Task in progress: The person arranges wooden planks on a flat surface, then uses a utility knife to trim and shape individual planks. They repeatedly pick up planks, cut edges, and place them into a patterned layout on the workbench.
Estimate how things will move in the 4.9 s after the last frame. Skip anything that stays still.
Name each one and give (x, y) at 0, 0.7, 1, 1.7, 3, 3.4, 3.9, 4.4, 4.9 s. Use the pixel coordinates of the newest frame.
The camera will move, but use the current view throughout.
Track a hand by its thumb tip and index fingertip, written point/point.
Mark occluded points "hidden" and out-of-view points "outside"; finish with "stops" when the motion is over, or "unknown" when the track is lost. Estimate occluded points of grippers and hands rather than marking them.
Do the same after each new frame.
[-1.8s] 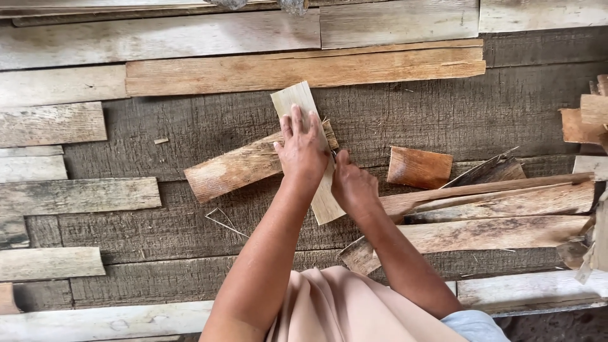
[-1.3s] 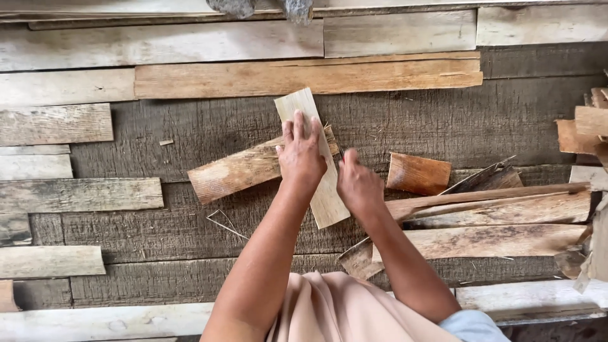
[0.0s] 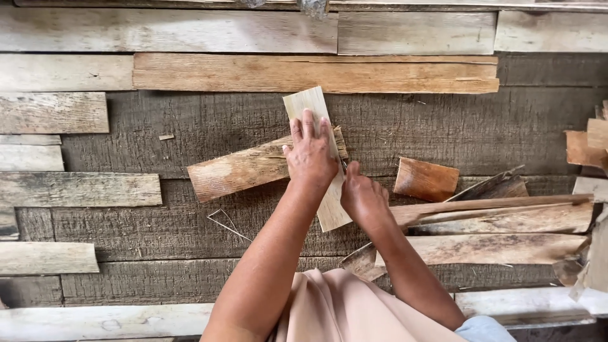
mottled brown wood strip: (263, 164) (263, 164) (263, 164) (263, 164) (285, 195) (283, 258) (288, 280) (302, 262) (287, 278)
pale rectangular template plank: (318, 159) (319, 161) (319, 160) (315, 160) (387, 152) (386, 163) stops
red utility knife: (346, 169) (339, 145) (339, 147) (345, 168) (433, 207) stops
left hand: (328, 162)/(321, 123) (332, 160)/(321, 128) (330, 159)/(322, 125) (332, 167)/(323, 127) (279, 226)/(290, 178) (287, 269)/(274, 245) (291, 306)/(270, 291) (311, 285)/(290, 279) (288, 293)/(277, 287)
right hand: (347, 188)/(350, 189) (335, 154)/(342, 154) (337, 161)/(344, 154) (345, 179)/(349, 176) (376, 187)/(375, 185) (381, 237)/(362, 252) (363, 240)/(369, 267) (351, 212)/(359, 224) (352, 240)/(342, 242)

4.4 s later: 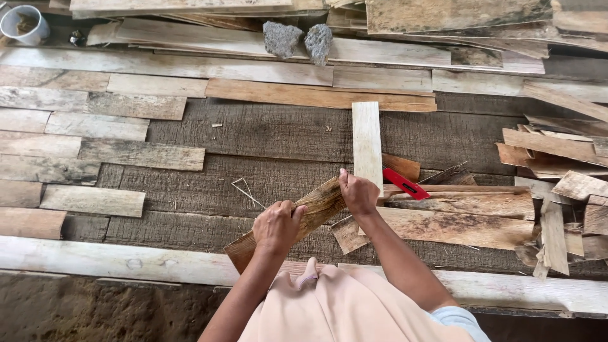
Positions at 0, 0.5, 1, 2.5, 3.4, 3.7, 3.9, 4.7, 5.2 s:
mottled brown wood strip: (300, 217) (287, 218) (273, 219) (273, 217) (260, 208) (269, 204) (271, 208) (267, 214) (273, 211)
left hand: (305, 209)/(290, 213) (288, 207)/(280, 213) (278, 211)/(270, 209) (282, 203)/(275, 207) (268, 193)/(257, 198) (257, 202)/(261, 202) (264, 206)/(261, 209) (276, 206)/(272, 212) (276, 215)/(281, 208)
right hand: (340, 174)/(346, 190) (338, 181)/(331, 187) (315, 194)/(314, 200) (312, 181)/(314, 186) (313, 178)/(311, 191) (317, 189)/(312, 192) (316, 191)/(312, 189) (312, 185)/(309, 183) (317, 181)/(312, 189)

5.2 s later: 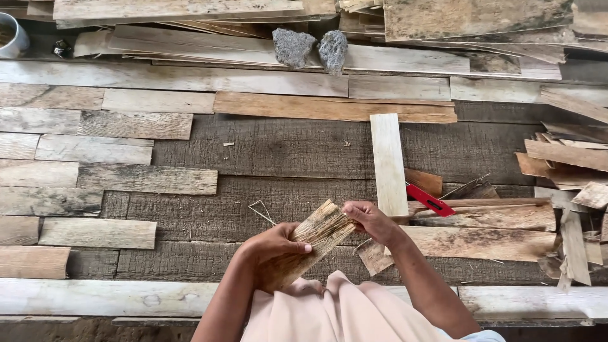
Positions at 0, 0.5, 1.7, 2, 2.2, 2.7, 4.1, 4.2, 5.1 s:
mottled brown wood strip: (304, 242) (301, 247) (296, 247) (301, 245) (294, 244) (290, 244) (285, 173) stops
red utility knife: (427, 199) (427, 199) (427, 199) (427, 199) (427, 199) (427, 199) (447, 192) (443, 181) (346, 158)
left hand: (314, 253)/(315, 242) (318, 240)/(310, 247) (310, 231)/(306, 232) (316, 227)/(310, 230) (310, 225)/(301, 229) (311, 223)/(297, 230) (317, 155)/(309, 136) (325, 155)/(318, 137) (334, 158)/(324, 137)
right hand: (348, 208)/(342, 215) (339, 214)/(346, 225) (346, 210)/(334, 217) (350, 210)/(353, 232) (343, 210)/(343, 220) (332, 208)/(340, 219) (439, 205)/(448, 192) (422, 192)/(437, 181) (346, 164)/(349, 162)

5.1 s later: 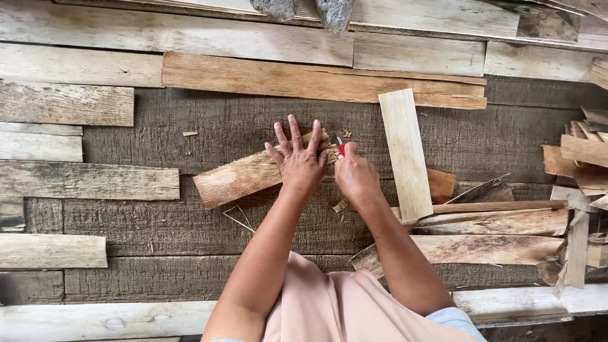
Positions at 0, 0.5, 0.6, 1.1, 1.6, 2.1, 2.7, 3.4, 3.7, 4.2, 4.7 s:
mottled brown wood strip: (264, 169) (264, 169) (264, 169) (264, 169) (264, 169) (264, 169) (264, 169) (264, 169) (264, 169) (264, 169) (253, 189)
red utility knife: (344, 154) (341, 154) (342, 154) (342, 161) (346, 171) (347, 163) (343, 165) (341, 150) (339, 154) (350, 182) (361, 229)
right hand: (344, 160)/(347, 156) (344, 160)/(348, 151) (342, 160)/(346, 156) (341, 168)/(345, 167) (345, 180)/(350, 179) (347, 169)/(350, 169) (341, 176)/(348, 172) (339, 159)/(344, 157) (340, 164)/(343, 164) (350, 191)/(354, 191) (352, 176)/(355, 169)

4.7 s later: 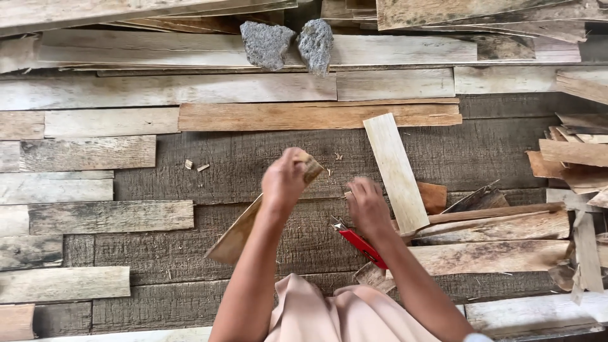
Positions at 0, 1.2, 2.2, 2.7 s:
mottled brown wood strip: (258, 211) (279, 260) (273, 246) (303, 264)
left hand: (306, 167)/(305, 160) (213, 177)/(217, 172) (298, 269)/(261, 245) (291, 307)/(293, 268)
right hand: (347, 192)/(350, 187) (347, 198)/(344, 192) (501, 273)/(495, 275) (368, 251)/(361, 240)

